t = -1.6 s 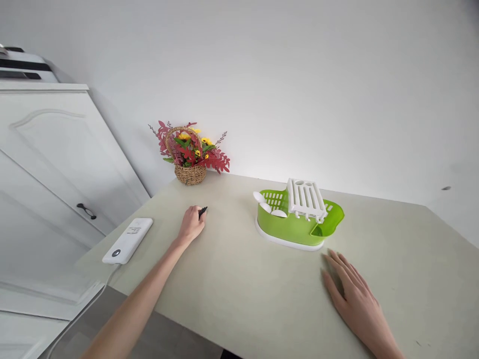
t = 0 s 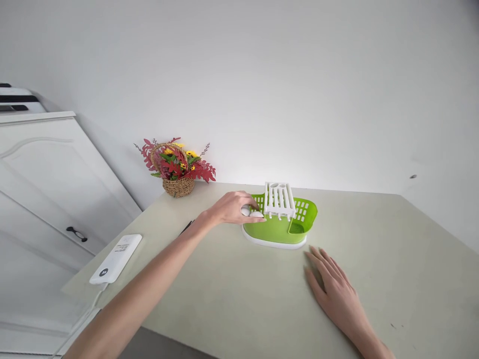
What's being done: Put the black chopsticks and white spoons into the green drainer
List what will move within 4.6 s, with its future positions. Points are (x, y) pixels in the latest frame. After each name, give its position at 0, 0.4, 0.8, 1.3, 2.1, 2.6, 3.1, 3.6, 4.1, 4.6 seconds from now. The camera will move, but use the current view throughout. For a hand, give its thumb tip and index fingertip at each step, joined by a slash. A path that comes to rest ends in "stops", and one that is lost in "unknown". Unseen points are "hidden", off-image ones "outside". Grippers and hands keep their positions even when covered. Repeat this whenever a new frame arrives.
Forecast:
bunch of white spoons: (252, 212) (253, 213) (254, 210) (253, 205) (242, 176) (211, 177) (200, 232) (199, 243) (202, 246) (204, 246)
left hand: (261, 221)/(258, 213) (261, 221)/(258, 216) (261, 218)/(259, 216) (258, 202)/(251, 206) (240, 161)/(238, 173) (208, 167)/(207, 171) (207, 219)/(199, 223) (209, 232)/(201, 236) (213, 233)/(202, 235) (218, 227)/(212, 232)

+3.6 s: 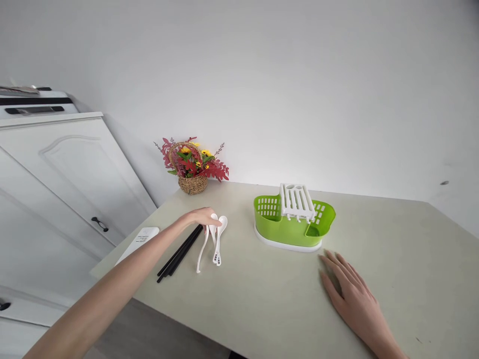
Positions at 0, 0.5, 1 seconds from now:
left hand: (223, 228)/(215, 231) (227, 229)/(216, 230) (231, 223)/(225, 228)

